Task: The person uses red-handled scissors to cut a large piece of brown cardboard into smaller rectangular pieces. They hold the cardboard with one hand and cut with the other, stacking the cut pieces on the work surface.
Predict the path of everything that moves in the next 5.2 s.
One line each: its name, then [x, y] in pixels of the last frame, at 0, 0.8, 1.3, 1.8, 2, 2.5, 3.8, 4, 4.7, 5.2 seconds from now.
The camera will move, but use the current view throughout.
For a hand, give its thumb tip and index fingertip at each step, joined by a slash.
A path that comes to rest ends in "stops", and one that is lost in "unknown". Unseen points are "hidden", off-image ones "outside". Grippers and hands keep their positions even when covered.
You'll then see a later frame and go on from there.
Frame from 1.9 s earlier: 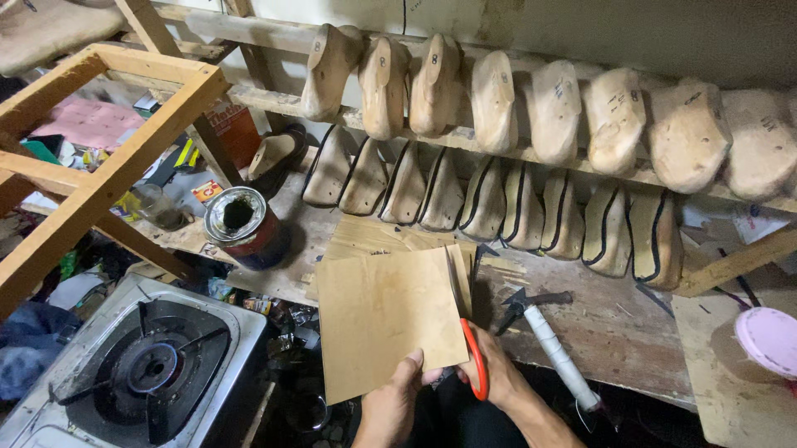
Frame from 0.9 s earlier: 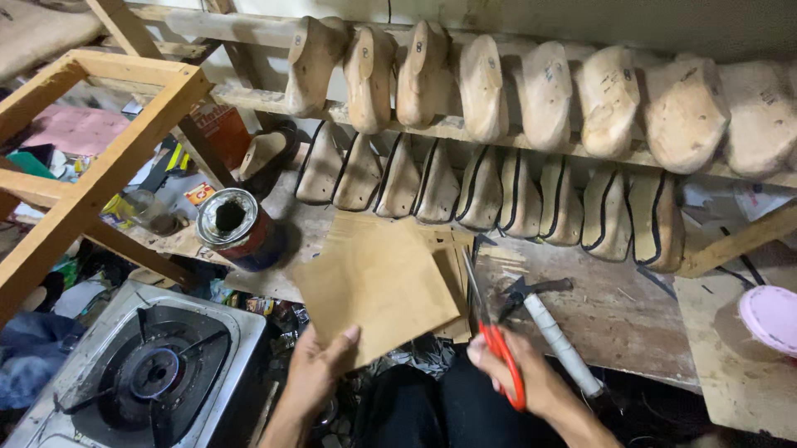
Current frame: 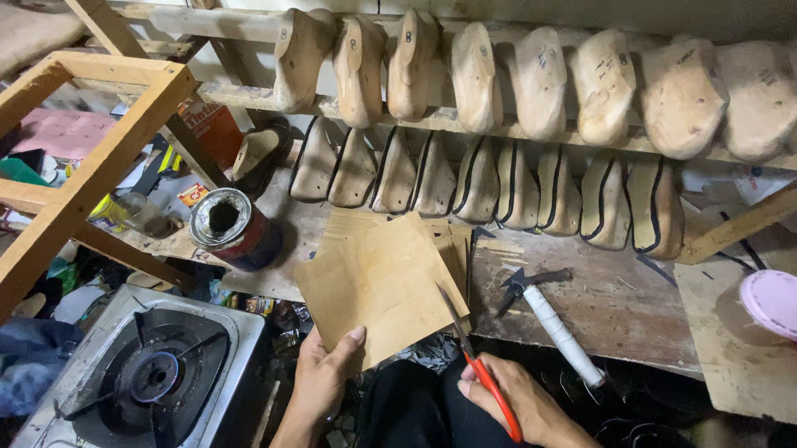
red-handled scissors: [474, 361] [470, 347] [474, 328] [467, 316] [468, 331] [468, 350] [466, 343] [472, 327] [465, 350] [462, 359]
small square brown cardboard sheet: [381, 287] [391, 304] [397, 310] [397, 301] [365, 277] [366, 265] [388, 291] [406, 300] [366, 272] [389, 277]
left hand: [359, 330]/[357, 325] [367, 341]/[369, 332] [375, 343]/[380, 328] [375, 335]/[377, 318] [352, 313]/[353, 302] [357, 304]/[358, 302] [377, 325]/[376, 321] [390, 338]/[392, 319] [366, 305]/[365, 302] [389, 306]/[388, 297]
right hand: [461, 386]/[469, 376] [456, 370]/[467, 379] [467, 357]/[472, 364] [457, 333]/[457, 333] [456, 356]/[458, 358] [458, 378]/[462, 365] [463, 372]/[463, 375] [456, 346]/[460, 339] [458, 379]/[461, 372] [451, 383]/[463, 379]

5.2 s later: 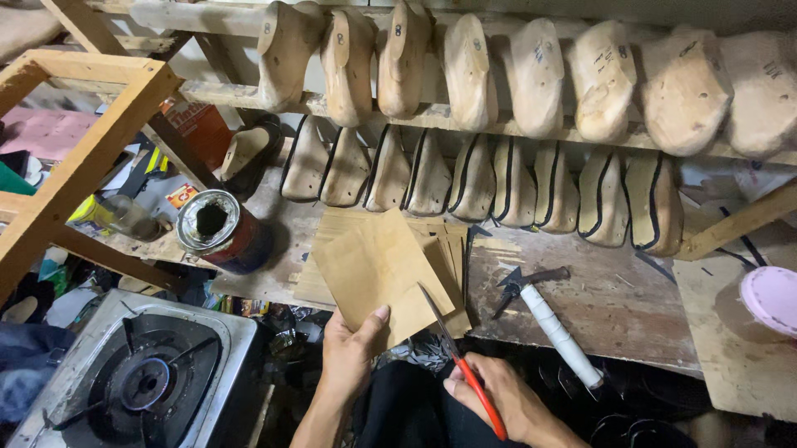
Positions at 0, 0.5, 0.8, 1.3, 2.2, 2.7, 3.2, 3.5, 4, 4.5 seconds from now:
red-handled scissors: [458, 361] [456, 346] [456, 348] [459, 315] [456, 360] [458, 362] [454, 350] [462, 333] [460, 322] [460, 367]
small square brown cardboard sheet: [382, 277] [395, 288] [388, 292] [407, 300] [384, 270] [385, 277] [399, 289] [415, 302] [417, 302] [384, 271]
left hand: [383, 308]/[382, 299] [394, 320]/[395, 312] [390, 321]/[391, 307] [411, 328]/[410, 308] [392, 299]/[387, 286] [397, 306]/[392, 292] [395, 308]/[388, 279] [412, 317]/[408, 288] [418, 314]/[414, 288] [397, 303]/[387, 277]
right hand: [447, 386]/[459, 381] [440, 366]/[449, 364] [448, 373]/[454, 380] [443, 330]/[443, 329] [445, 388]/[453, 373] [446, 385]/[458, 382] [444, 376]/[456, 384] [450, 360]/[453, 358] [444, 334]/[444, 334] [451, 396]/[458, 382]

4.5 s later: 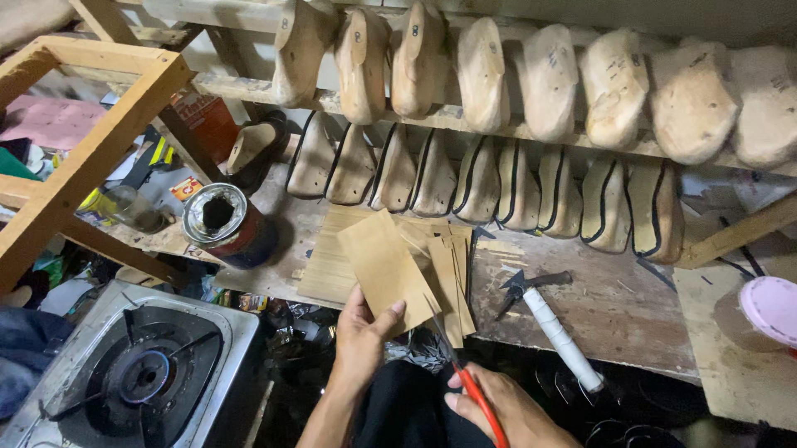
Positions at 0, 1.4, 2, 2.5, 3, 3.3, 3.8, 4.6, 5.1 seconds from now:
red-handled scissors: [461, 370] [458, 355] [463, 329] [473, 371] [462, 379] [463, 380] [462, 377] [470, 353] [460, 333]
small square brown cardboard sheet: [387, 271] [416, 292] [430, 308] [388, 277] [408, 287] [409, 287] [409, 286] [442, 315] [437, 308]
left hand: [400, 304]/[390, 277] [398, 293]/[395, 271] [420, 304]/[417, 277] [387, 294]/[371, 257] [405, 302]/[396, 268] [406, 304]/[397, 267] [405, 302]/[396, 264] [433, 325]/[417, 279] [434, 313]/[427, 274]
right hand: [451, 398]/[458, 384] [446, 378]/[459, 387] [453, 345]/[450, 339] [462, 402]/[470, 394] [450, 410]/[462, 398] [453, 411]/[461, 396] [453, 403]/[462, 400] [452, 378]/[455, 375] [448, 345]/[444, 341]

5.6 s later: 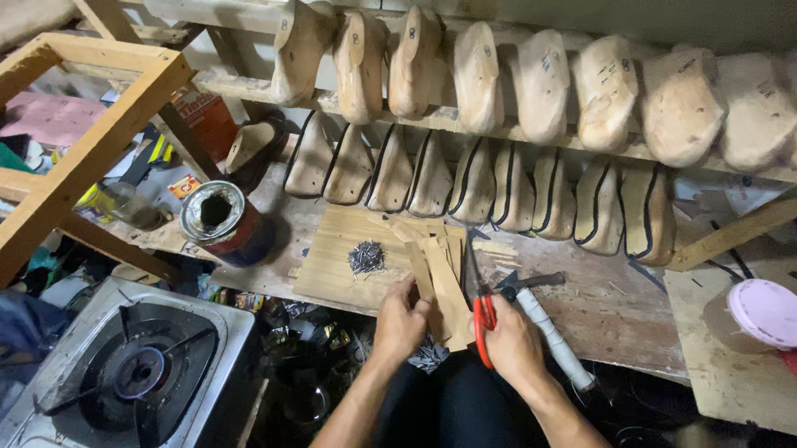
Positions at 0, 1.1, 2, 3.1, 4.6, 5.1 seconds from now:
red-handled scissors: [482, 302] [493, 306] [455, 394] [521, 387] outside outside
bunch of cut cardboard strips: [447, 286] [452, 300] [411, 387] [310, 265] hidden hidden
left hand: [427, 298]/[419, 269] [440, 331]/[434, 293] [423, 442]/[426, 402] [315, 267]/[318, 253] unknown
right hand: [470, 315]/[482, 311] [466, 324]/[473, 303] [437, 421]/[431, 384] [493, 409]/[499, 378] outside outside

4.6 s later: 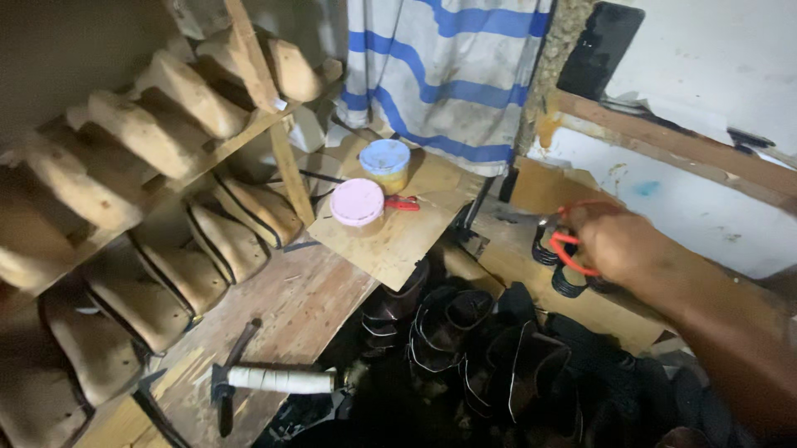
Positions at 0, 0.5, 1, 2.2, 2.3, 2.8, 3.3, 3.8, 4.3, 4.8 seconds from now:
red-handled scissors: [554, 227] [645, 71] [341, 134] [339, 399] [335, 406] [308, 419] [286, 411] [264, 409] [250, 405] [234, 386]
long brown cardboard sheet: [554, 193] [645, 156] [235, 207] outside outside outside outside outside outside outside
right hand: [584, 241]/[576, 213] [637, 53]/[651, 51] [234, 48]/outside [352, 436]/[344, 428] [357, 438]/[343, 430] outside/[315, 432] [291, 444]/[293, 422] [269, 445]/[273, 429] [262, 427]/[273, 430] [236, 408]/[252, 404]

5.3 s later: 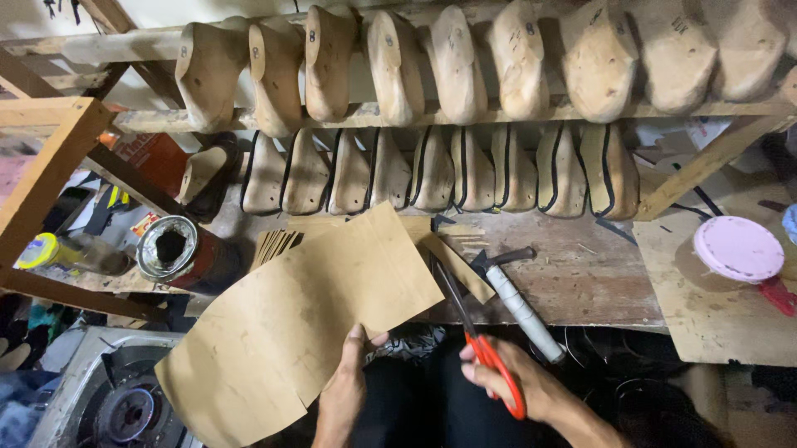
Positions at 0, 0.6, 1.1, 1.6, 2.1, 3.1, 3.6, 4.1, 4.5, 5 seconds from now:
red-handled scissors: [474, 339] [472, 343] [470, 336] [469, 336] [466, 341] [464, 343] [468, 336] [461, 304] [467, 302] [470, 349]
long brown cardboard sheet: [305, 324] [327, 304] [320, 307] [322, 308] [316, 315] [323, 321] [325, 326] [338, 328] [323, 327] [323, 307]
left hand: [354, 340]/[369, 332] [383, 324]/[400, 317] [381, 314]/[411, 322] [379, 317]/[410, 326] [372, 321]/[401, 328] [377, 334]/[401, 340] [379, 342]/[402, 353] [393, 342]/[411, 344] [387, 325]/[409, 331] [385, 311]/[406, 313]
right hand: [465, 366]/[466, 360] [462, 372]/[465, 358] [460, 363]/[463, 349] [459, 364]/[463, 351] [455, 371]/[457, 356] [451, 367]/[457, 362] [456, 361]/[465, 375] [449, 321]/[459, 327] [455, 325]/[464, 329] [459, 377]/[463, 363]

